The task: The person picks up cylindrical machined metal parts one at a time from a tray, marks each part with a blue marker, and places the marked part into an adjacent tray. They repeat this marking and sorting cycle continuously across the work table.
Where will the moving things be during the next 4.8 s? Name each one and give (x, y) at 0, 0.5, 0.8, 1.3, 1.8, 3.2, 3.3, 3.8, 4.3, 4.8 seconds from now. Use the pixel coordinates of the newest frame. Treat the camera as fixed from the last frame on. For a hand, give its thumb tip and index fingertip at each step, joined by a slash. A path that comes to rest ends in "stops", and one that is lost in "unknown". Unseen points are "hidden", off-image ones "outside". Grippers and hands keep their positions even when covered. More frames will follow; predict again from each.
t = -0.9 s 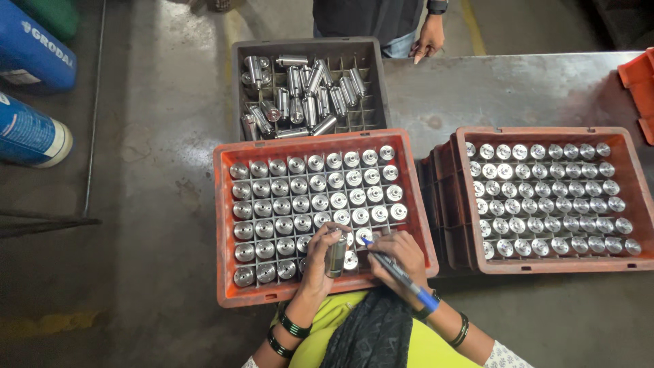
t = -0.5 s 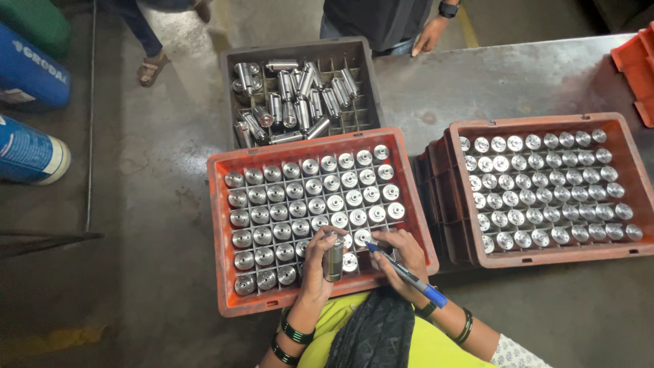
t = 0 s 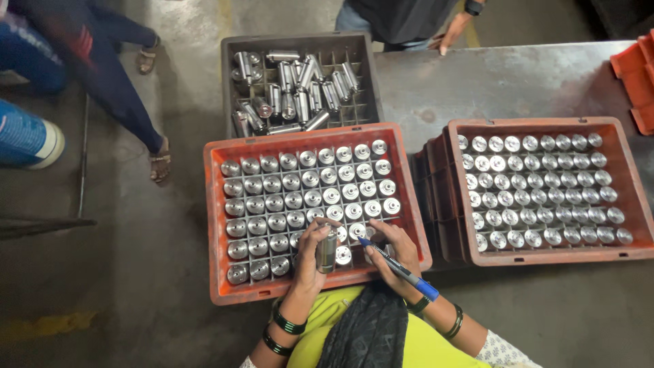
blue marker: (399, 269) (396, 247) (401, 247) (437, 236) (391, 268) (397, 268) (399, 264) (399, 265) (436, 238) (408, 263)
right hand: (368, 248)/(374, 220) (361, 233)/(384, 182) (364, 230)/(391, 178) (396, 211)/(417, 174) (365, 246)/(372, 232) (370, 251)/(374, 239) (371, 249)/(375, 238) (372, 250)/(377, 233) (408, 216)/(419, 189) (382, 243)/(386, 228)

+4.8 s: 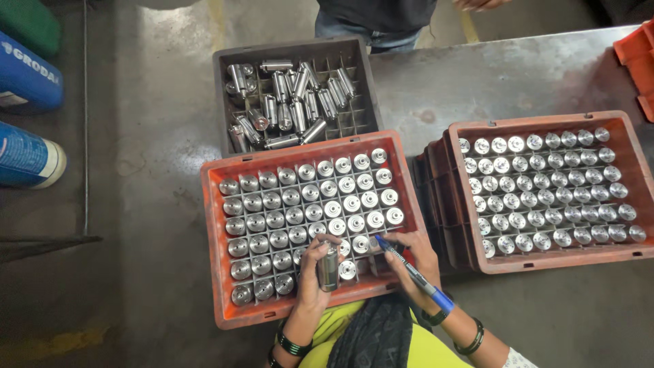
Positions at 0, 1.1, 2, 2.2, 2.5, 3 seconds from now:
blue marker: (415, 274) (414, 287) (415, 288) (415, 287) (415, 287) (408, 286)
left hand: (323, 248)/(334, 244) (325, 261)/(337, 256) stops
right hand: (388, 253)/(391, 237) (388, 265)/(390, 253) (390, 265)/(393, 254) (390, 265)/(393, 254) (389, 265)/(393, 255) (377, 269)/(387, 255)

